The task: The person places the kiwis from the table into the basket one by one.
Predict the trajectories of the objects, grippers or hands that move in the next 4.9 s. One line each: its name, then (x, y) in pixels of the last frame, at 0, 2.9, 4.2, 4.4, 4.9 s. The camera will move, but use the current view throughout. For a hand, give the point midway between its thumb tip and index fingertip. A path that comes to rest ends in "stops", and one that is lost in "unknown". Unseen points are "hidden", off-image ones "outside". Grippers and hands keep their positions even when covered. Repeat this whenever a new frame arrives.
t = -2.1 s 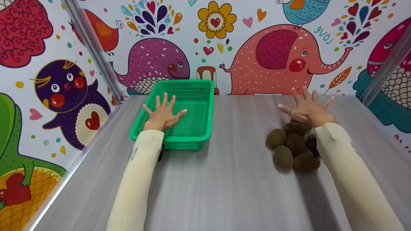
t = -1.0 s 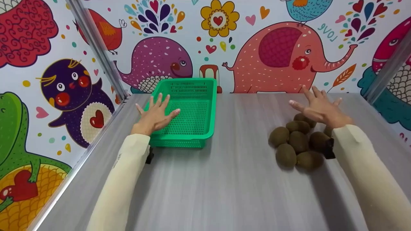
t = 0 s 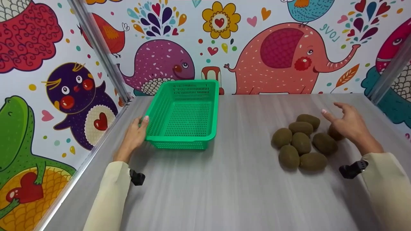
brown kiwi: (335, 132) hidden (274, 94) (262, 91) (236, 91)
left hand: (144, 119) (140, 131) stops

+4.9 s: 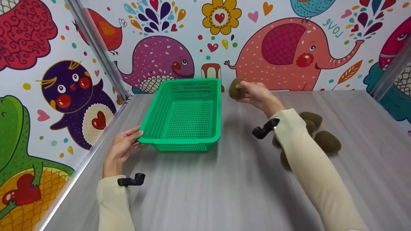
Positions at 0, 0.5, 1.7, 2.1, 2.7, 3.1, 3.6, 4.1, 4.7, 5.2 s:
brown kiwi: (237, 89) (217, 87) (197, 108) (196, 109) (185, 101) stops
right hand: (238, 88) (217, 86) (199, 105) (200, 106) (204, 96) (210, 89) (224, 90) (247, 100) (274, 109) (301, 113)

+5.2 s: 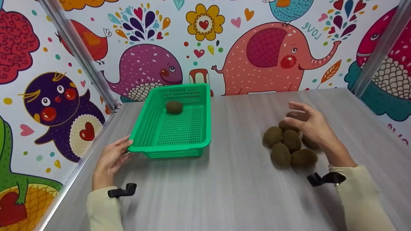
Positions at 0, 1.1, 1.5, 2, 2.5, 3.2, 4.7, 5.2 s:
brown kiwi: (312, 141) (312, 141) (312, 141) (314, 139) (313, 133) (298, 122) (252, 104) (232, 102)
right hand: (287, 113) (306, 127) (308, 131) (310, 137) (312, 132) (298, 121) (251, 102) (233, 100)

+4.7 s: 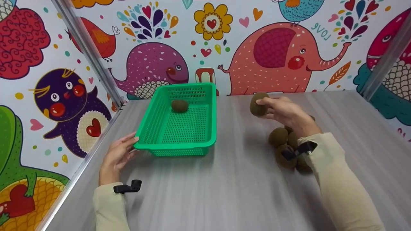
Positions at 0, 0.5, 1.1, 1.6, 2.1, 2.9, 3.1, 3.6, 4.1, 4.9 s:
brown kiwi: (259, 105) (240, 102) (217, 101) (201, 107) (194, 114) (171, 117) stops
right hand: (257, 103) (239, 100) (217, 98) (202, 105) (195, 111) (195, 116) (196, 113) (199, 107) (223, 111) (284, 118)

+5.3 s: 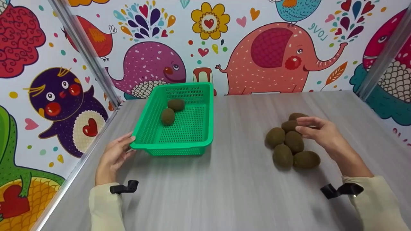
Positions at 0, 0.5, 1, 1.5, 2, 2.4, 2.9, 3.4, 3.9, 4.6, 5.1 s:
brown kiwi: (294, 142) (294, 142) (294, 142) (293, 141) (293, 141) (294, 135) (289, 128) (282, 119) (266, 111) (244, 107) (232, 106)
right hand: (294, 126) (297, 133) (297, 138) (294, 142) (296, 142) (298, 136) (292, 127) (283, 118) (265, 108) (243, 106) (231, 102)

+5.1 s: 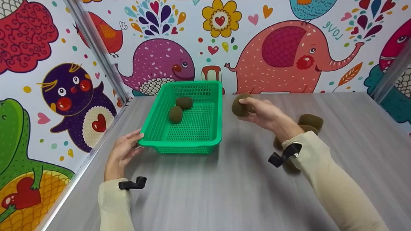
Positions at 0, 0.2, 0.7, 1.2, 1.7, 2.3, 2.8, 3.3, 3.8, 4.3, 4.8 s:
brown kiwi: (242, 105) (237, 105) (226, 105) (217, 103) (202, 105) (200, 111) (198, 114) (197, 104) stops
right hand: (241, 102) (236, 102) (225, 102) (216, 99) (203, 101) (200, 107) (201, 112) (202, 111) (203, 103) (217, 103) (240, 103)

